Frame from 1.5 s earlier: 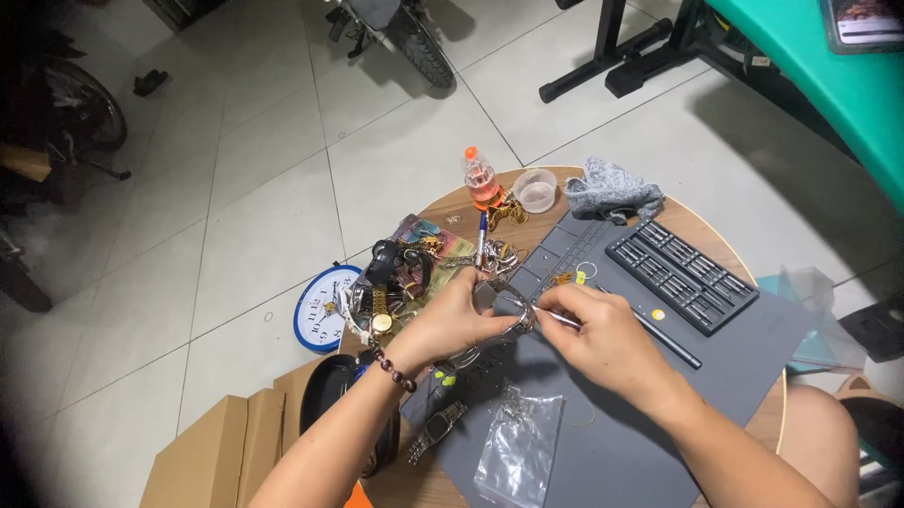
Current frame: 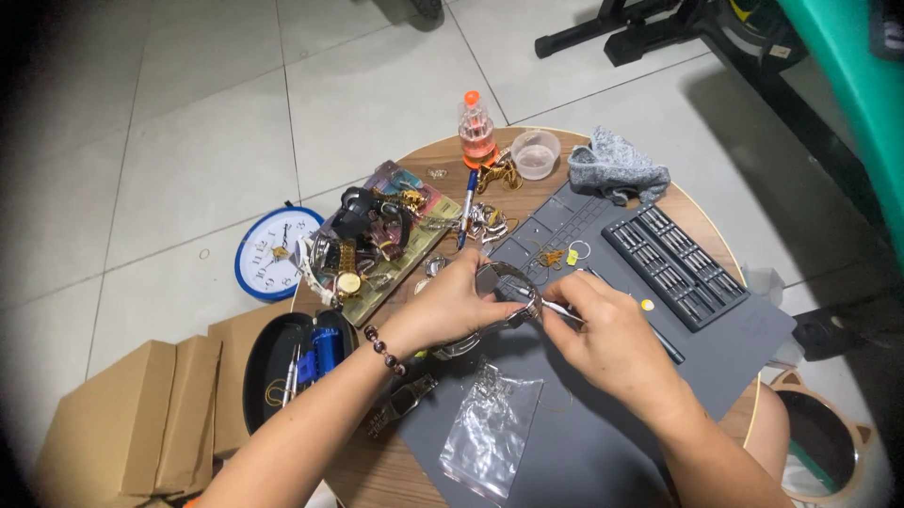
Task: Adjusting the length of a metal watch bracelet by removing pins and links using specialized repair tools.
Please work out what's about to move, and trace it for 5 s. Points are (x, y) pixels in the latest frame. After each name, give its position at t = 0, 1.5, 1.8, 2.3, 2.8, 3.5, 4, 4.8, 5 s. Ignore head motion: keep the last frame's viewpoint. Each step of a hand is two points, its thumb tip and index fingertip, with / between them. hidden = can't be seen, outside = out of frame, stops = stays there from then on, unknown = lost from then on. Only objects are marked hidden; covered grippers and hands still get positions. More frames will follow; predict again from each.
silver metal-bracelet watch: (508, 292) (491, 299) (496, 298) (496, 301) (496, 303) (496, 303) (496, 304) (503, 306) (504, 307)
small silver pin-pusher screwdriver: (562, 310) (537, 315) (537, 313) (538, 314) (540, 317) (540, 318) (529, 314) (539, 318) (546, 321)
left hand: (525, 312)/(494, 282) (494, 314)/(481, 286) (494, 296)/(488, 292) (487, 293)/(487, 292) (485, 294)/(488, 297) (486, 298)/(488, 295) (485, 297)/(489, 296) (490, 301)/(490, 295) (491, 302)/(491, 295)
right hand: (541, 313)/(546, 303) (528, 319)/(528, 310) (527, 315)/(528, 311) (530, 317)/(533, 311) (531, 323)/(533, 314) (530, 324)/(533, 317) (533, 326)/(534, 319) (539, 322)/(538, 317) (534, 327)/(535, 309)

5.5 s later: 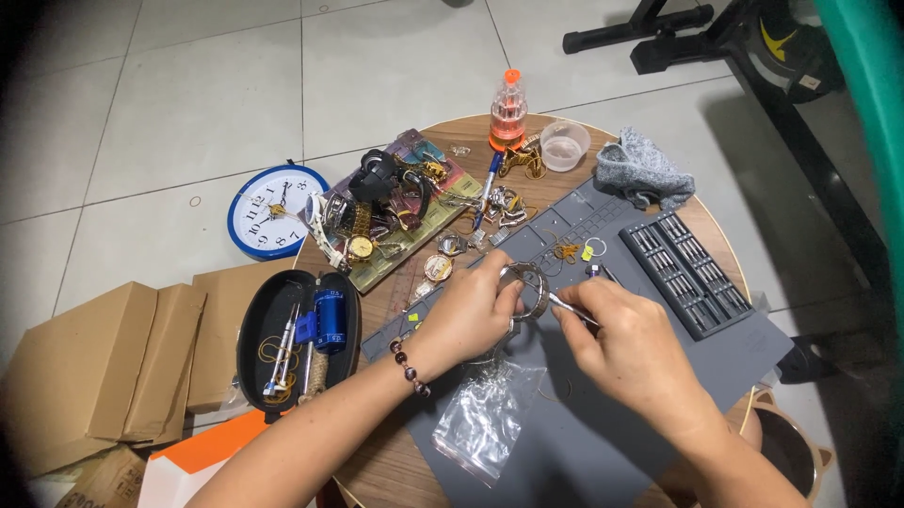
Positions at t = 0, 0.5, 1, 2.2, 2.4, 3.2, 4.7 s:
silver metal-bracelet watch: (527, 291) (487, 294) (516, 306) (342, 263) (342, 266) (366, 269) (364, 268)
small silver pin-pusher screwdriver: (571, 309) (576, 281) (537, 271) hidden hidden hidden hidden
left hand: (517, 285)/(516, 278) (487, 309)/(482, 268) (501, 285)/(501, 248) (331, 226)/(351, 219) (335, 227)/(357, 221) (362, 230)/(383, 228) (362, 233)/(382, 230)
right hand: (563, 313)/(565, 306) (589, 296)/(578, 280) (510, 295)/(514, 296) (457, 300)/(437, 292) (459, 296)/(440, 293) (453, 293)/(442, 295) (451, 293)/(437, 293)

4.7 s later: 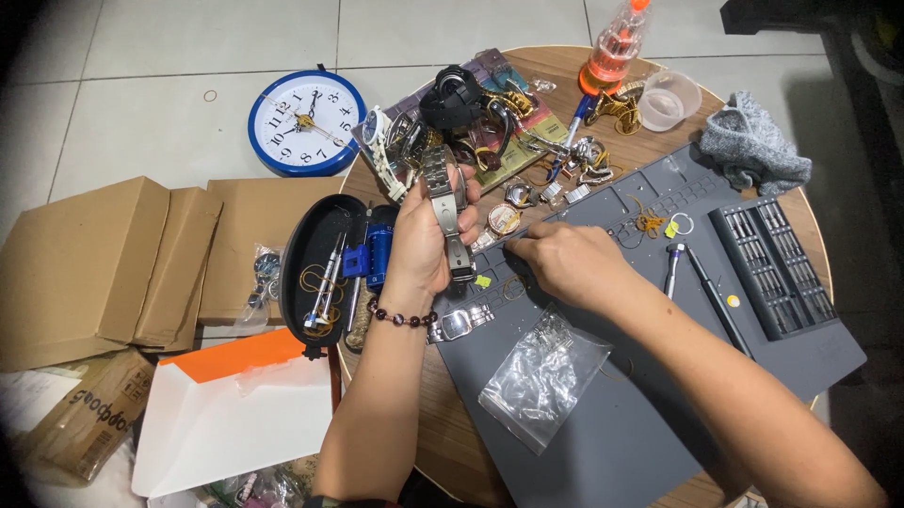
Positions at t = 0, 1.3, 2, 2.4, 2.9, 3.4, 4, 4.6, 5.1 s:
silver metal-bracelet watch: (445, 212) (442, 208) (442, 207) (451, 210) (479, 231) (557, 270) (532, 272) (540, 269) (537, 267)
small silver pin-pusher screwdriver: hidden hidden hidden hidden (569, 230) (616, 268) (629, 286) (648, 253) (641, 258)
left hand: (451, 170)/(471, 169) (449, 168)/(466, 167) (445, 168)/(462, 168) (454, 177)/(468, 169) (514, 201)/(505, 199) (603, 258)/(583, 253) (577, 244)/(565, 238) (587, 242)/(577, 235) (581, 239)/(569, 235)
right hand: (532, 254)/(512, 251) (517, 257)/(507, 254) (499, 257)/(502, 248) (495, 254)/(502, 245) (544, 234)/(542, 233) (611, 274)/(619, 260) (644, 291)/(600, 259) (668, 257)/(636, 233) (638, 284)/(606, 249)

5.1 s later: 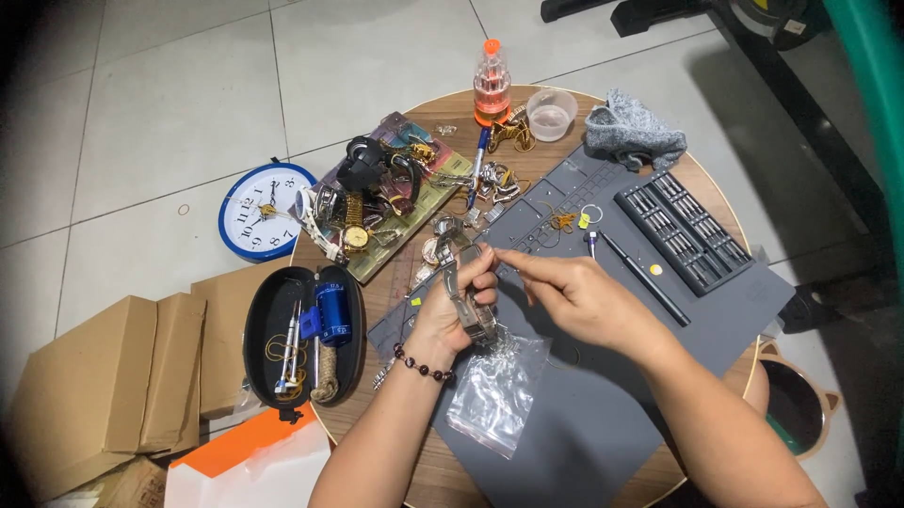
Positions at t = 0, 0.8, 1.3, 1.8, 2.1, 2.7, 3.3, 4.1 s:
small silver pin-pusher screwdriver: (531, 254) (519, 265) (507, 263) (506, 264) (503, 265) (509, 268) hidden hidden

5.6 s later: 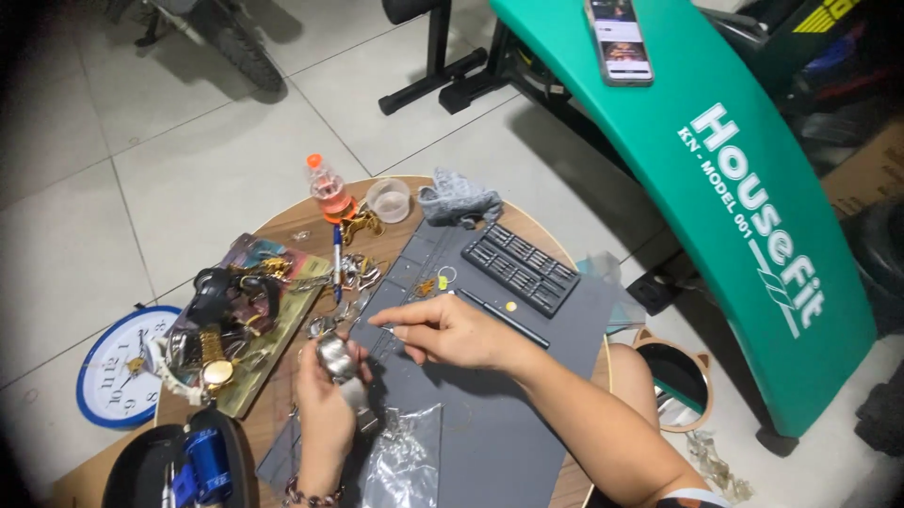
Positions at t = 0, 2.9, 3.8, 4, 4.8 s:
silver metal-bracelet watch: (343, 373) (291, 393) (380, 370) stops
small silver pin-pusher screwdriver: (388, 333) hidden (403, 355) (399, 358) (414, 378)
left hand: (360, 385)/(345, 339) (317, 387)/(308, 389) (391, 344)/(388, 330) (369, 363)/(370, 344) (357, 373)/(361, 353)
right hand: (397, 332)/(370, 324) (472, 357)/(436, 356) (411, 357)/(385, 342) (408, 363)/(383, 348) (393, 366)/(373, 348)

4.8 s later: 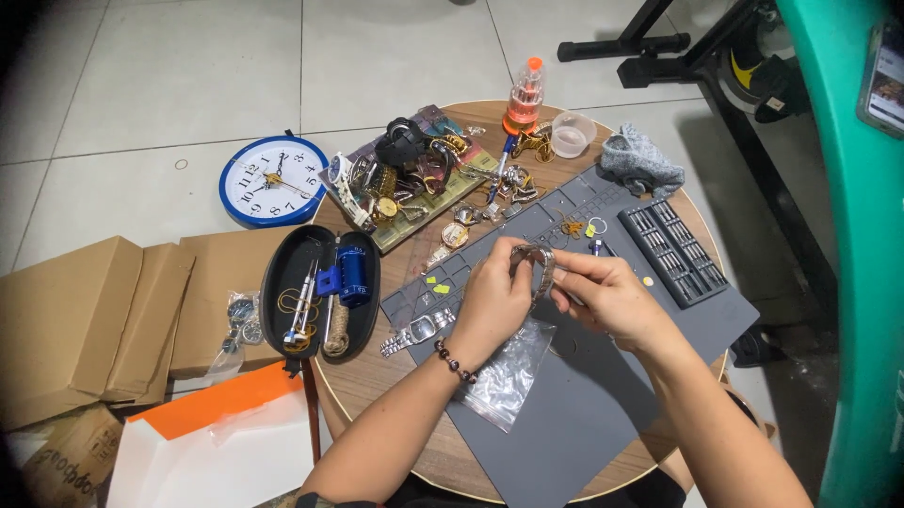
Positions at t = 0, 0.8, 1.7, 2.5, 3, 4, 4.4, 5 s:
silver metal-bracelet watch: (534, 272) (532, 271) (534, 271) (505, 258) stops
small silver pin-pusher screwdriver: (568, 294) (567, 292) (581, 295) (549, 247) (560, 245) (550, 248) stops
left hand: (522, 265)/(528, 251) (520, 265)/(524, 251) (523, 266)/(528, 256) (508, 241)/(508, 233) (507, 242)/(505, 231) (516, 251)/(506, 237) (510, 246)/(502, 239) (507, 249)/(500, 244)
right hand: (556, 274)/(540, 252) (553, 272)/(534, 251) (561, 285)/(548, 275) (554, 249)/(546, 247) (562, 249)/(551, 240) (556, 254)/(551, 244) stops

